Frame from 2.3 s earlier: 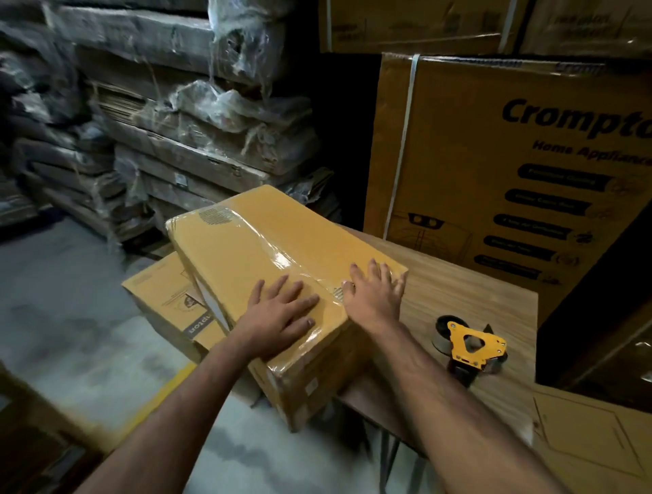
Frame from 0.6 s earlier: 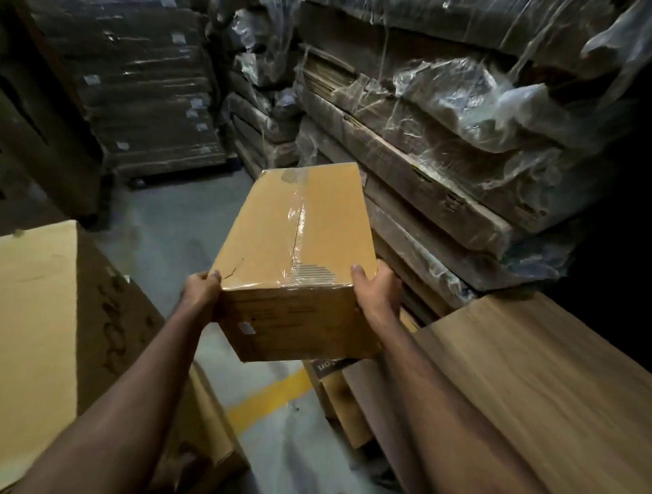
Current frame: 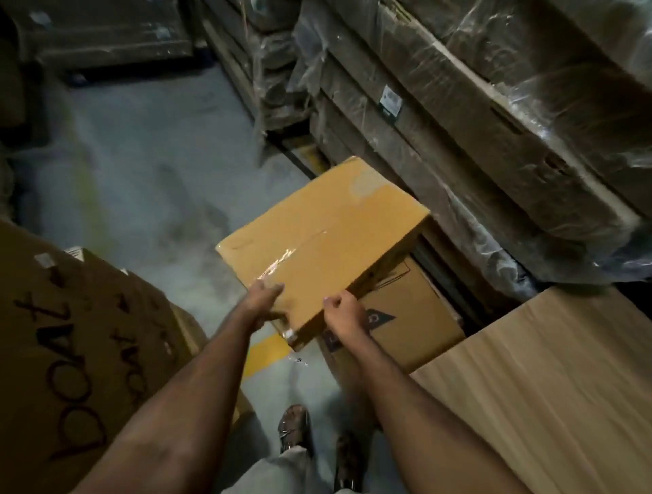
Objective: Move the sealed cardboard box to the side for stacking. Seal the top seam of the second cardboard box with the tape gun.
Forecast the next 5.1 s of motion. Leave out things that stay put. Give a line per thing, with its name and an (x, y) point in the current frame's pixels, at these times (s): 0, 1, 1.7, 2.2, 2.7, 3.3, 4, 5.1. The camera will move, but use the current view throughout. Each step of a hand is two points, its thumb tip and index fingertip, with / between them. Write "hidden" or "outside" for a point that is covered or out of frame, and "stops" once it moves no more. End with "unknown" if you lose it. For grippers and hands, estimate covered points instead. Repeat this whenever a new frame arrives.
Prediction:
taped cardboard box with torn patch: (324, 244) (341, 236) (346, 233) (352, 286) stops
cardboard box with barcode labels, marked 12: (66, 356) (66, 356) (66, 356) (66, 356) (8, 388) (74, 320) outside outside
left hand: (282, 288)/(276, 288) (284, 270)/(290, 263) (304, 272)/(306, 261) (218, 343)/(222, 314) outside unknown
right hand: (328, 295)/(330, 306) (339, 298)/(346, 271) (330, 287)/(332, 264) (217, 414)/(217, 429) outside outside outside unknown

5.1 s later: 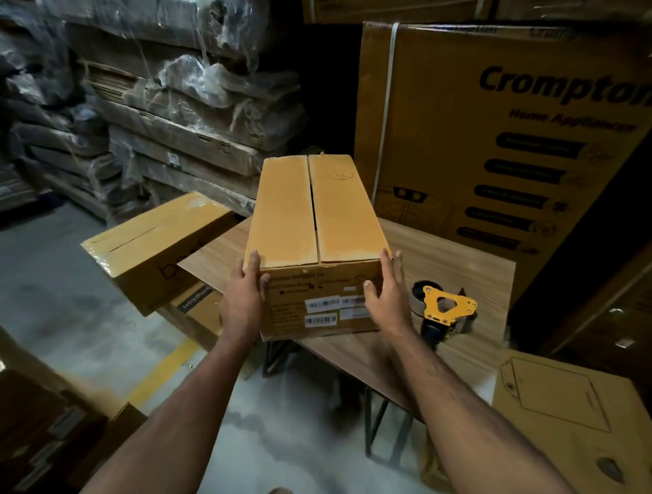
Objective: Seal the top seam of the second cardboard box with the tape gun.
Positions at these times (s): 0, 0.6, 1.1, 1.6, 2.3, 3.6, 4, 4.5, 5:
yellow and black tape gun: (444, 308) (444, 307) (446, 212) (370, 155) (315, 113) (312, 148) (310, 156) (310, 156) (303, 148)
left hand: (270, 273)/(250, 250) (379, 343)/(387, 330) (405, 221)/(389, 160) (353, 115)/(316, 98) (300, 132)/(306, 143) (308, 150)/(306, 154) (304, 164)/(302, 165) (310, 155)/(306, 159) (301, 174)/(304, 170)
right hand: (368, 281)/(385, 249) (435, 341)/(441, 342) (438, 253)/(439, 255) (368, 203)/(369, 204) (316, 151)/(319, 152) (311, 180)/(310, 181) (310, 188)/(309, 188) (310, 189)/(310, 190) (308, 174)/(304, 181)

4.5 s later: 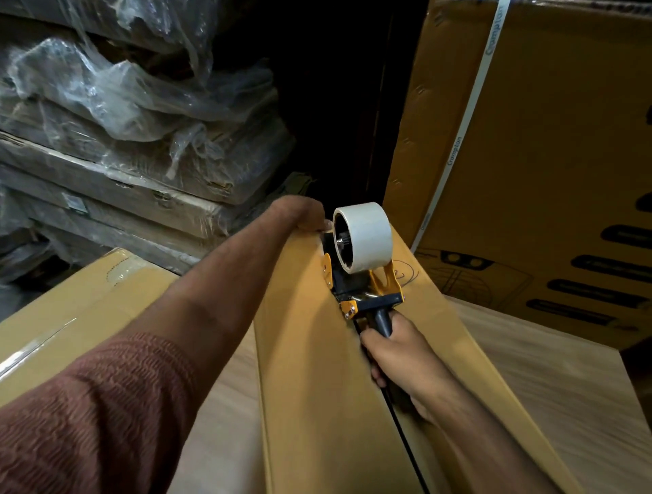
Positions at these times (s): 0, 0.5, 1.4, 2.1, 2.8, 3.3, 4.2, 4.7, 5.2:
yellow and black tape gun: (362, 270) (354, 266) (404, 420) outside outside outside outside outside outside
left hand: (326, 224)/(314, 225) (318, 265)/(319, 250) (343, 366)/(330, 320) (413, 491)/(378, 416) outside outside outside outside outside
right hand: (364, 333)/(363, 332) (371, 319)/(362, 331) outside unknown

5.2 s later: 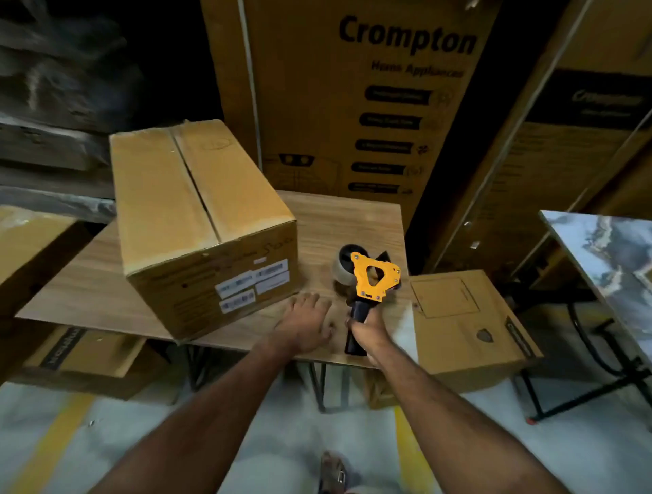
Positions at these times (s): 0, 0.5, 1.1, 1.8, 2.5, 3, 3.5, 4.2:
cardboard box with barcode labels, marked 12: (204, 224) (204, 224) (207, 213) (205, 237) (224, 254) stops
left hand: (331, 324)/(328, 296) (336, 262)/(339, 260) (220, 252)/(196, 227) (196, 216)/(187, 212) (169, 142)/(167, 132) (158, 130)/(161, 137) (160, 125)/(157, 139) (166, 159)/(171, 147)
right hand: (347, 322)/(355, 309) (356, 267)/(359, 265) (224, 246)/(226, 228) (210, 218)/(212, 221) (168, 139)/(169, 134) (164, 125)/(169, 134) (170, 137)/(165, 132) (186, 169)/(177, 165)

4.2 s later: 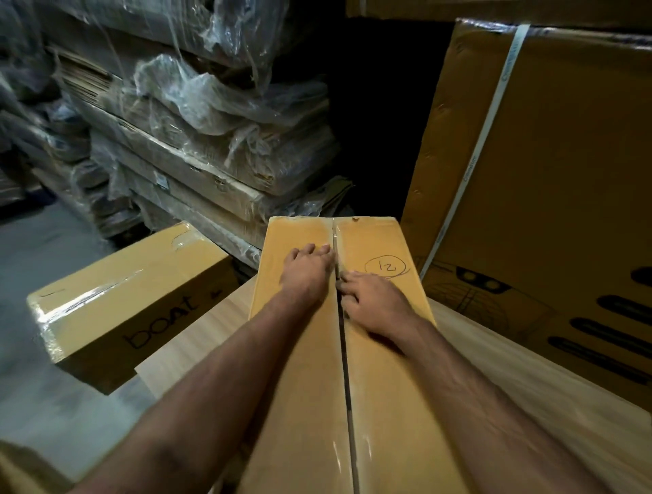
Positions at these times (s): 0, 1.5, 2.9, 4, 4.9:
cardboard box with barcode labels, marked 12: (344, 351) (335, 360) (226, 395) (235, 354) (235, 354)
left hand: (325, 262)/(334, 244) outside/(346, 470) outside/(362, 460) outside outside
right hand: (343, 293)/(333, 277) outside/(344, 487) (383, 416)/(387, 381) outside outside

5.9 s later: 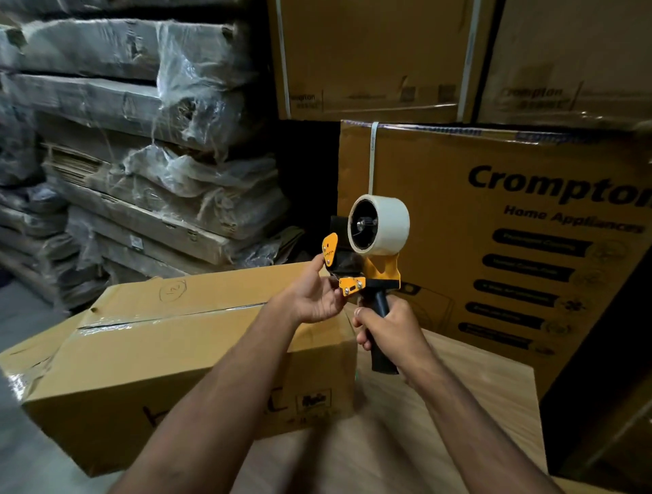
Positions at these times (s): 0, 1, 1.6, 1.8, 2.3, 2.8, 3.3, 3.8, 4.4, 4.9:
cardboard box with barcode labels, marked 12: (194, 362) (194, 362) (194, 362) (194, 362) (194, 362) (226, 341) (208, 343) (195, 349) stops
yellow and black tape gun: (369, 257) (341, 240) (335, 255) (335, 256) (337, 260) (351, 286) (365, 310) (378, 335) (376, 372) (380, 392)
left hand: (333, 251)/(352, 282) (330, 254)/(327, 260) (329, 256)/(321, 258) (328, 259)/(319, 263) (325, 254)/(319, 262) (330, 263)/(319, 265) (341, 285)/(329, 271) (336, 356)/(342, 318) (341, 364)/(342, 314) (347, 363)/(340, 308)
right hand: (359, 313)/(358, 316) (345, 286)/(344, 286) (341, 303)/(338, 301) (341, 302)/(338, 304) (343, 303)/(341, 309) (356, 339)/(353, 341) (371, 371)/(367, 376) (379, 394)/(377, 397) (379, 435)/(382, 439) (370, 441)/(376, 459)

